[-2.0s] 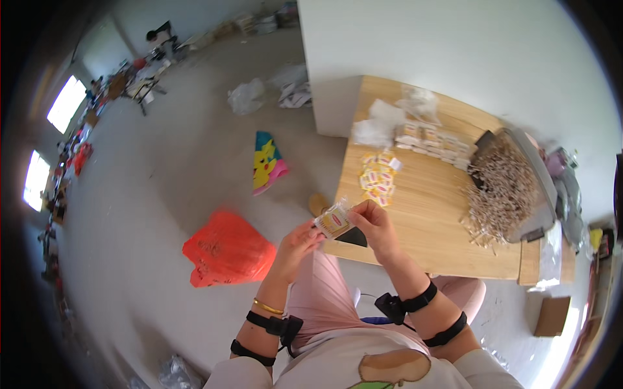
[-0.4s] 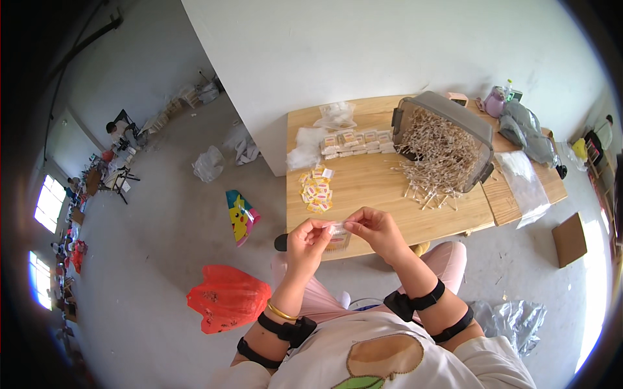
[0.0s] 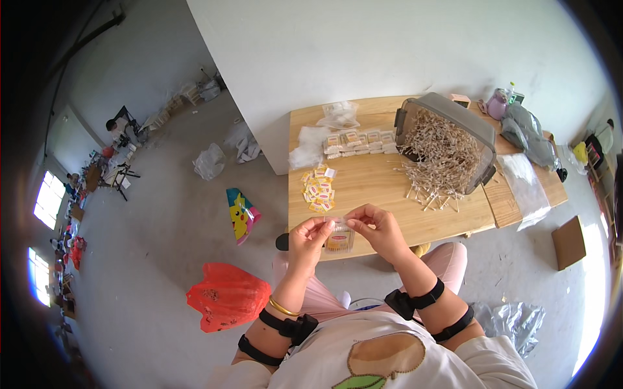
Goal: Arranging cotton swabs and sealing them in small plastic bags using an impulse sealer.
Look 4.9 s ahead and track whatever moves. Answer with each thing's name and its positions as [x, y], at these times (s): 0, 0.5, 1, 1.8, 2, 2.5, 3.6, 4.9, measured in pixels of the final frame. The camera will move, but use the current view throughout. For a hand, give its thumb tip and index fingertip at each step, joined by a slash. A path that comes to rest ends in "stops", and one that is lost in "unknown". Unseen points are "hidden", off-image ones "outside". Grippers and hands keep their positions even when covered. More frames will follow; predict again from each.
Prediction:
labelled packet of cotton swabs: [339, 236] [341, 240] [344, 238] [354, 242] [355, 245] [348, 245] [363, 224] [361, 207]
left hand: [332, 223]/[334, 219] [333, 224]/[335, 222] [340, 230]/[336, 226] [351, 237]/[345, 239] [352, 241]/[347, 242] [350, 243]/[345, 245] [367, 239]/[371, 235] [355, 225]/[348, 224]
right hand: [348, 222]/[349, 219] [349, 224]/[350, 221] [348, 230]/[350, 226] [359, 239]/[367, 240] [358, 243]/[368, 246] [351, 246]/[362, 242] [375, 208]/[376, 210] [363, 219]/[363, 219]

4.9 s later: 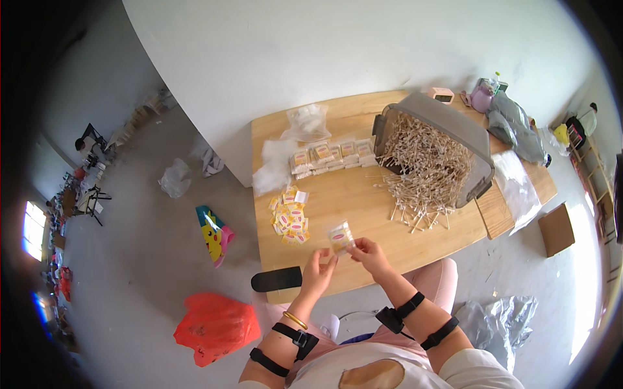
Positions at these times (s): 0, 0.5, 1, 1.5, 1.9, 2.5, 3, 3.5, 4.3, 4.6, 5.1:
labelled packet of cotton swabs: [341, 238] [364, 148] [350, 150] stops
small empty clear plastic bag: hidden hidden hidden hidden [270, 180] [305, 234] [317, 267] [304, 279] [333, 295] [338, 291] [358, 296]
left hand: [336, 257]/[328, 253] [334, 269]/[331, 259] [336, 269]/[332, 259] [335, 268]/[332, 259] [338, 268]/[335, 259] [330, 260]/[324, 254] [309, 266]/[312, 265] [311, 274]/[305, 270] [335, 293]/[332, 296] [336, 296]/[330, 282] [361, 313]/[368, 275]
right hand: [344, 249]/[344, 247] [350, 156]/[360, 153] [345, 160]/[351, 154] [286, 206]/[283, 192] [280, 182]/[278, 168] [307, 234]/[295, 215] [331, 272]/[334, 262] [339, 280]/[339, 280] [334, 300]/[339, 295] [346, 286]/[353, 282] [356, 301]/[359, 299]

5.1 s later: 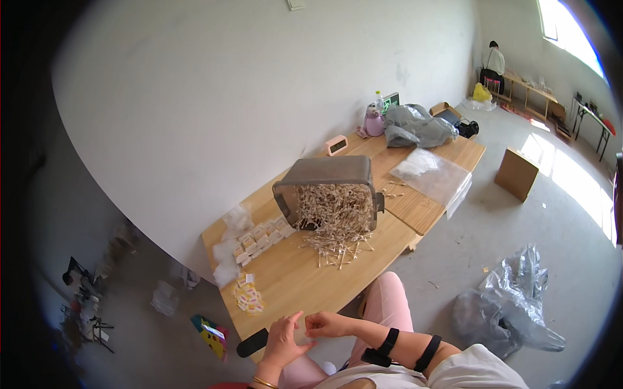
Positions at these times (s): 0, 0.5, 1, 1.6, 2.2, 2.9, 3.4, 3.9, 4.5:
small empty clear plastic bag: [302, 331] [308, 331] [249, 347] [242, 358] [245, 351] [244, 351] [254, 344] [244, 348] [244, 348]
left hand: [315, 344]/[300, 313] [322, 343]/[306, 324] [266, 352]/[247, 343] [253, 361]/[239, 353] [258, 358]/[244, 344] [258, 356]/[243, 345] [269, 353]/[254, 336] [307, 334]/[290, 319] [318, 332]/[304, 311]
right hand: [306, 336]/[310, 334] [315, 334]/[320, 332] [318, 331]/[323, 333] [316, 341]/[320, 340] [316, 346]/[320, 344] [320, 347]/[325, 344] [322, 347]/[327, 344] [338, 287]/[340, 277] [344, 248]/[332, 236]

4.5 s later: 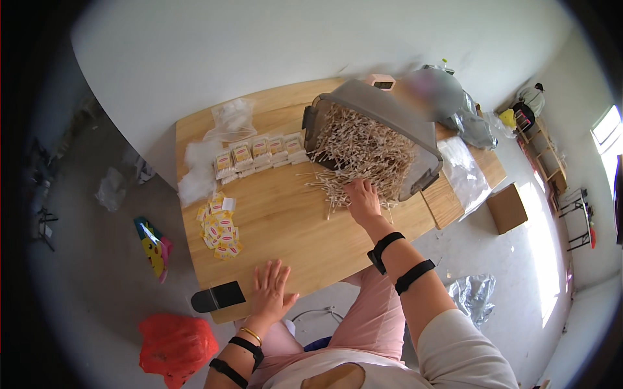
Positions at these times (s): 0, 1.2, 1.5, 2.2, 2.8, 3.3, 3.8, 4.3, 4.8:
handful of wooden cotton swabs: [356, 193] [295, 239] [292, 241] [300, 242] [292, 245] [302, 244] [300, 242] [302, 242] [294, 241]
left hand: [296, 296]/[287, 267] [281, 250]/[253, 203] [287, 251]/[277, 214] [280, 252]/[277, 250] [291, 253]/[282, 231] [292, 256]/[286, 234] [295, 256]/[284, 231] [302, 259]/[292, 233] [303, 257]/[292, 230]
right hand: [353, 203]/[346, 184] [307, 247]/[296, 218] [307, 248]/[296, 228] [321, 237]/[321, 235] [294, 241]/[293, 238] [315, 234]/[310, 230] [327, 227]/[327, 225] [322, 241]/[317, 233] [319, 238]/[320, 235]

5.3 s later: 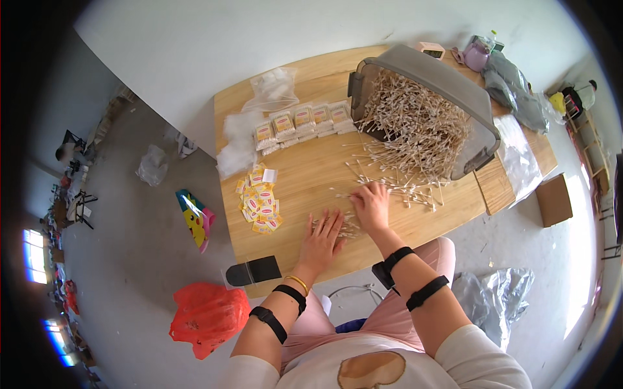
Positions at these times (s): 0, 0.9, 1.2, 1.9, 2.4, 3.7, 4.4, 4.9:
handful of wooden cotton swabs: [342, 225] [337, 218] [332, 211] [328, 213] [328, 214] [327, 212] [327, 203] [329, 217]
left hand: [345, 241]/[340, 214] [343, 235]/[327, 204] [334, 226]/[323, 200] [332, 228]/[322, 201] [331, 229]/[321, 202] [341, 234]/[327, 199] [342, 219]/[325, 184] [339, 238]/[322, 202]
right hand: [355, 196]/[356, 192] [365, 212]/[363, 201] [354, 217]/[355, 206] [329, 218]/[333, 209] [339, 212]/[339, 203] [355, 221]/[361, 204] stops

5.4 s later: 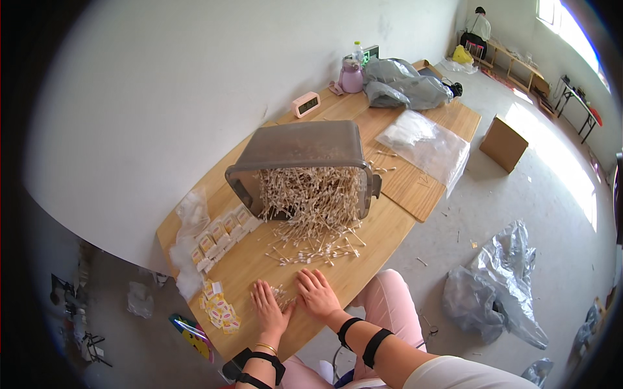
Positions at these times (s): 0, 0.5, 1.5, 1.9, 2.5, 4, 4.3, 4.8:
left hand: [293, 304]/[263, 282] [305, 315]/[273, 292] [290, 303]/[259, 283] [290, 306]/[265, 287] [280, 288]/[255, 272] unknown

